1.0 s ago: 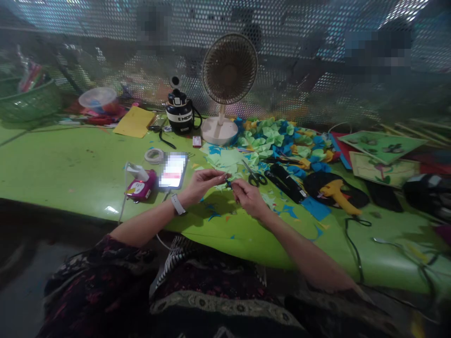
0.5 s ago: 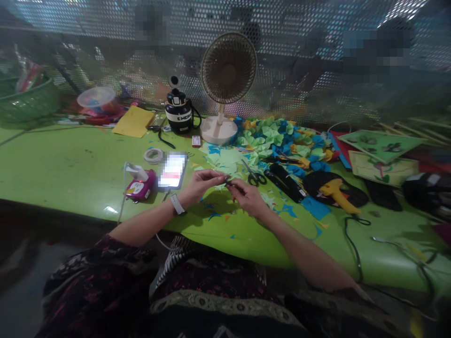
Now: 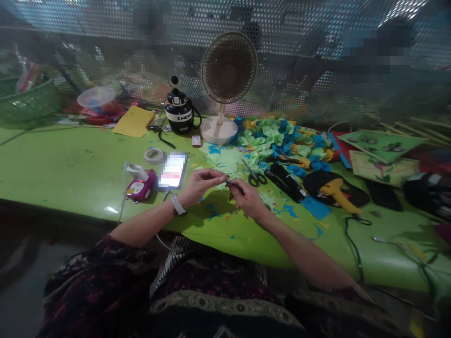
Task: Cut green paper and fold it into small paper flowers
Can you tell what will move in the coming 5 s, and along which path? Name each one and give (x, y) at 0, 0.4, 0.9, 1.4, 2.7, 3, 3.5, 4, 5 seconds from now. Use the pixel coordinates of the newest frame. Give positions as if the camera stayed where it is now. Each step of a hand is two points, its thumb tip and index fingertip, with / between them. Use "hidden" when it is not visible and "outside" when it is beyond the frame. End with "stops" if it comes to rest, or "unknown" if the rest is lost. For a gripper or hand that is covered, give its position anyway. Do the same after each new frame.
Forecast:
dark pen: (236, 187) (235, 186) (236, 189) (232, 184) (234, 186) (233, 185) (247, 183) (243, 183) (247, 189)
left hand: (226, 180)/(222, 178) (225, 179)/(222, 179) (225, 178)/(222, 179) (224, 178)/(223, 177) (224, 178)/(222, 178) (214, 165)/(211, 166) (219, 170)/(219, 174) (225, 178)/(224, 185) (232, 187)/(233, 184)
right hand: (228, 186)/(226, 188) (228, 186)/(228, 189) (226, 189)/(226, 187) (230, 185)/(230, 193) (227, 187)/(226, 189) (229, 187)/(227, 189) (246, 177)/(245, 178) (232, 185)/(230, 186) (236, 177)/(230, 179)

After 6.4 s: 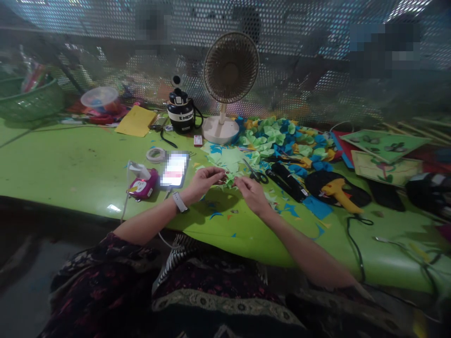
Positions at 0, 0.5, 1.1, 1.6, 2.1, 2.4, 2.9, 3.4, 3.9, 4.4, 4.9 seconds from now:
left hand: (225, 175)/(226, 174) (228, 179)/(228, 177) (228, 183)/(226, 181) (228, 183)/(225, 182) (229, 183)/(226, 182) (230, 183)/(226, 183) (229, 182)/(226, 182) (228, 178)/(223, 176) stops
right hand: (235, 178)/(235, 188) (233, 182)/(237, 192) (233, 185)/(235, 195) (233, 186)/(234, 195) (233, 185)/(234, 195) (231, 186)/(233, 196) (230, 186)/(228, 195) (232, 183)/(226, 181) stops

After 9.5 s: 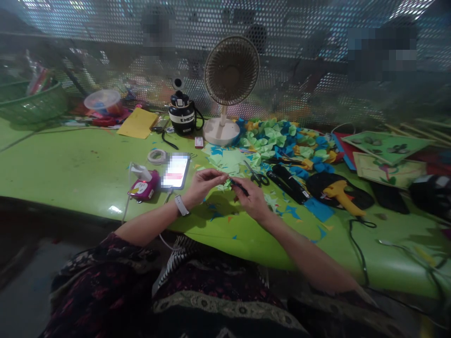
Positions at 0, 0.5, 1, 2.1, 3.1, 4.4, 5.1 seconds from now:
left hand: (227, 178)/(223, 177) (227, 179)/(222, 179) (228, 180)/(225, 178) (228, 179)/(224, 180) (228, 182)/(225, 182) (223, 173)/(221, 171) (222, 170)/(220, 173)

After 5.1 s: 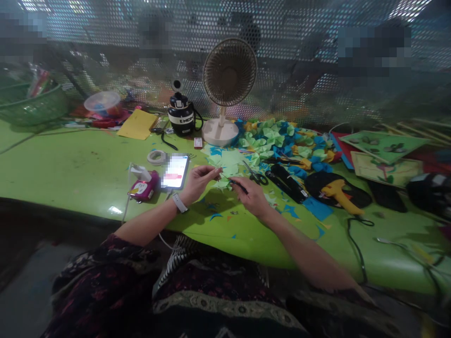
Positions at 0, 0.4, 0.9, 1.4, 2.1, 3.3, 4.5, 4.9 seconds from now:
small light green paper flower: (223, 177) (220, 172) (228, 178) (229, 184) (229, 187) (231, 180) (233, 180) (224, 173)
dark pen: (239, 186) (246, 180) (251, 175) hidden hidden hidden hidden hidden
left hand: (221, 170)/(219, 173) (215, 164)/(214, 167) (227, 180)/(224, 181) (230, 189)/(229, 190) (226, 190)/(228, 191) (227, 187)/(227, 174) (224, 180)/(225, 172) (218, 171)/(218, 165)
right hand: (232, 185)/(226, 180) (238, 179)/(235, 175) (246, 174)/(243, 169) (234, 186)/(226, 182) (233, 188)/(227, 188) (240, 181)/(239, 180) (237, 181)/(240, 182) (252, 175)/(253, 175)

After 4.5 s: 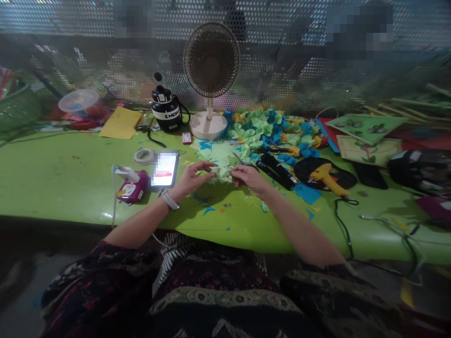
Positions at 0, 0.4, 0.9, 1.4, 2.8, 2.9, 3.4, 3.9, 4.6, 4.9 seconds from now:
small light green paper flower: (223, 173) (214, 167) (214, 170) stops
dark pen: hidden hidden (234, 183) (277, 150) hidden hidden hidden hidden hidden hidden
yellow hot glue gun: (326, 176) (326, 176) (326, 176) (326, 176) (369, 155) (358, 151) (235, 168) stops
left hand: (215, 174)/(215, 166) (208, 165)/(208, 159) (210, 169)/(209, 159) (212, 171)/(207, 163) (214, 172)/(211, 170) stops
right hand: (228, 173)/(231, 175) (243, 167)/(244, 166) (230, 189)/(229, 187) (278, 156)/(283, 155) (343, 159)/(350, 153) (333, 154)/(338, 151) (229, 178)/(233, 176) (230, 179)/(232, 178) (230, 180)/(229, 176) (230, 179)/(228, 175)

